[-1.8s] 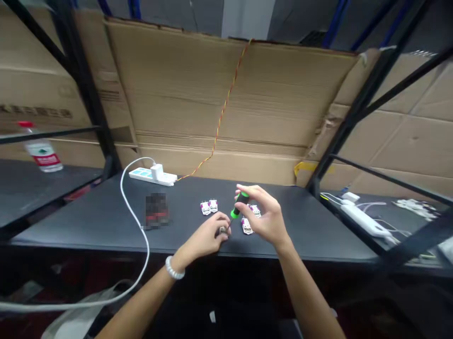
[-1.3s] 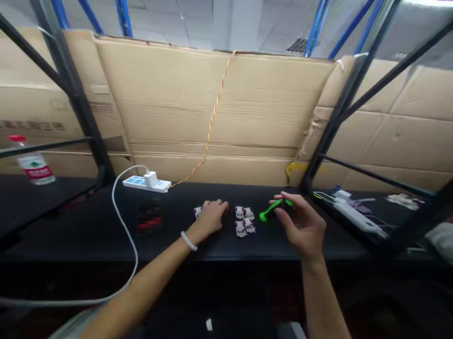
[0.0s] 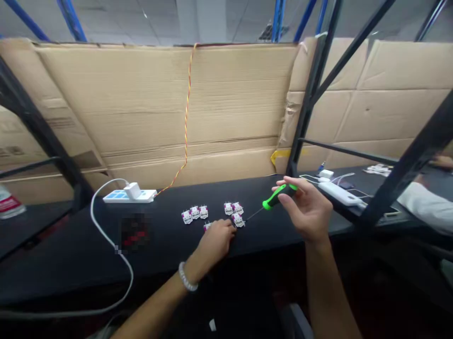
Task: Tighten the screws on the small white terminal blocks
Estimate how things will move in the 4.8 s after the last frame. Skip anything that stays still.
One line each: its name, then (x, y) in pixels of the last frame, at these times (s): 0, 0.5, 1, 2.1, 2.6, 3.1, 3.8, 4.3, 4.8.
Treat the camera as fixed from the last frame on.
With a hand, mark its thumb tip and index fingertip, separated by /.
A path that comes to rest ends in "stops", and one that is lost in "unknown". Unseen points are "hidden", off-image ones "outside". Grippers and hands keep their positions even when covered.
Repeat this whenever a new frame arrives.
green and black screwdriver: (273, 200) (275, 200) (273, 202) (227, 229) (245, 242) (238, 213) (246, 214) (230, 205) (227, 207)
left hand: (231, 233)/(235, 238) (228, 235)/(229, 237) (224, 232)/(229, 236) (204, 228)/(210, 231) (205, 229)/(210, 233) (208, 233)/(211, 239) (208, 236)/(211, 239) stops
right hand: (278, 195)/(283, 180) (279, 194)/(284, 179) (278, 196)/(279, 180) (211, 227)/(212, 236) (219, 216)/(219, 224) (225, 213)/(226, 218) (242, 210)/(238, 198) (234, 203)/(237, 183) (229, 206)/(231, 186)

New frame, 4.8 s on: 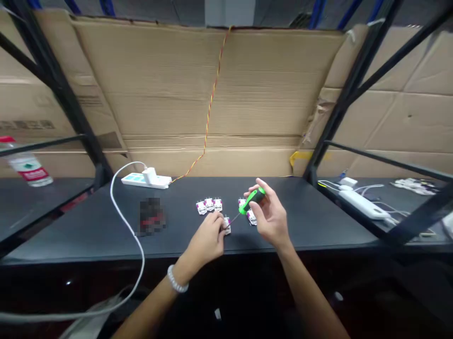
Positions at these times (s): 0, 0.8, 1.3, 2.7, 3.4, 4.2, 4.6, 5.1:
green and black screwdriver: (249, 202) (225, 200) (229, 199) (227, 201) (233, 203) (227, 200) (229, 202) (231, 203)
right hand: (252, 202)/(255, 181) (224, 197)/(215, 178) (226, 195)/(221, 176) (226, 199)/(220, 177) (227, 199)/(222, 182) (227, 199)/(219, 181) (231, 196)/(222, 179) (225, 202)/(221, 182)

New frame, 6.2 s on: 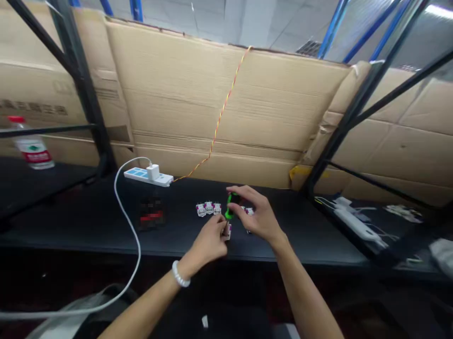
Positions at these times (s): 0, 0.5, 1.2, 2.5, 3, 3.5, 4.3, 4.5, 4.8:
green and black screwdriver: (229, 207) (282, 208) (293, 211) (283, 210) (254, 211) (251, 208) (236, 203) stops
white and purple terminal block: (227, 232) (223, 229) (218, 225) (223, 227) stops
left hand: (221, 239)/(226, 239) (234, 230)/(238, 234) (245, 231)/(246, 234) (225, 229)/(227, 236) (224, 232)/(226, 236) (225, 233)/(226, 237) stops
right hand: (231, 205)/(225, 192) (291, 205)/(298, 190) (302, 209)/(309, 196) (289, 210)/(297, 193) (257, 209)/(261, 194) (254, 207)/(258, 190) (237, 199)/(231, 183) (231, 200)/(230, 186) (231, 200)/(227, 184)

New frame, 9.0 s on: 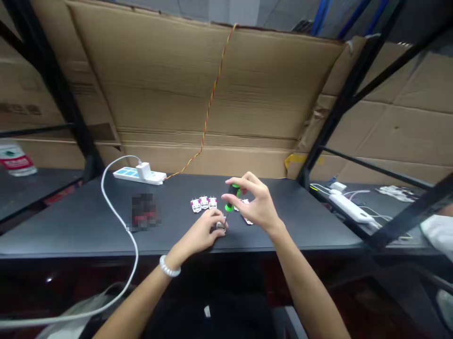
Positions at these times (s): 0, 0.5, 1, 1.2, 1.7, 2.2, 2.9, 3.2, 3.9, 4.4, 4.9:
green and black screwdriver: (232, 201) (230, 200) (232, 198) (230, 198) (229, 199) (282, 208) (323, 210) (328, 213) (327, 212) (313, 212) (277, 219)
white and purple terminal block: (221, 225) (221, 225) (221, 225) (221, 225) (221, 225) (224, 208) (223, 203) stops
white and purple terminal block: (248, 220) (248, 220) (248, 220) (248, 220) (248, 220) (248, 220) (249, 220) (231, 223) stops
left hand: (224, 232)/(227, 232) (224, 232)/(227, 232) (224, 232)/(226, 231) (224, 232)/(227, 231) (223, 232)/(226, 232) (221, 212)/(231, 200) (240, 229)/(245, 229) (224, 225)/(228, 229) (245, 220)/(252, 228) (237, 219)/(242, 222) (224, 223)/(228, 225)
right hand: (225, 196)/(225, 184) (230, 194)/(225, 182) (218, 188)/(229, 189) (226, 191)/(222, 181) (219, 192)/(223, 184) (283, 192)/(288, 184) (334, 193)/(341, 187) (340, 195)/(349, 189) (338, 195)/(347, 188) (316, 196)/(324, 188) (268, 206)/(266, 195)

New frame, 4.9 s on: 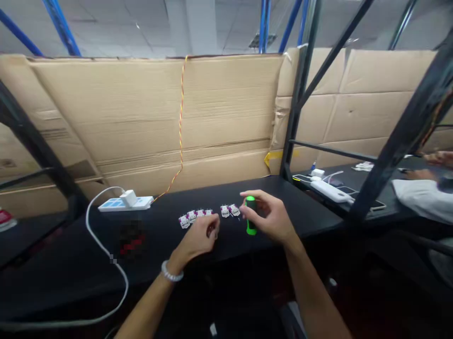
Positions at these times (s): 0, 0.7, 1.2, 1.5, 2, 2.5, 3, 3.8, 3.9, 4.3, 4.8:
green and black screwdriver: (251, 218) (226, 228) (230, 232) (229, 233) (231, 235) (227, 232) (227, 233) (232, 229) (243, 232) (241, 205) (230, 207)
right hand: (240, 209)/(239, 198) (213, 229)/(214, 232) (215, 231)/(214, 234) (215, 231)/(215, 236) (215, 233)/(217, 238) (216, 234)/(218, 239) (216, 235)/(219, 239) (222, 231)/(222, 230) (230, 225)/(226, 222) (241, 199)/(242, 185) (229, 202)/(232, 187)

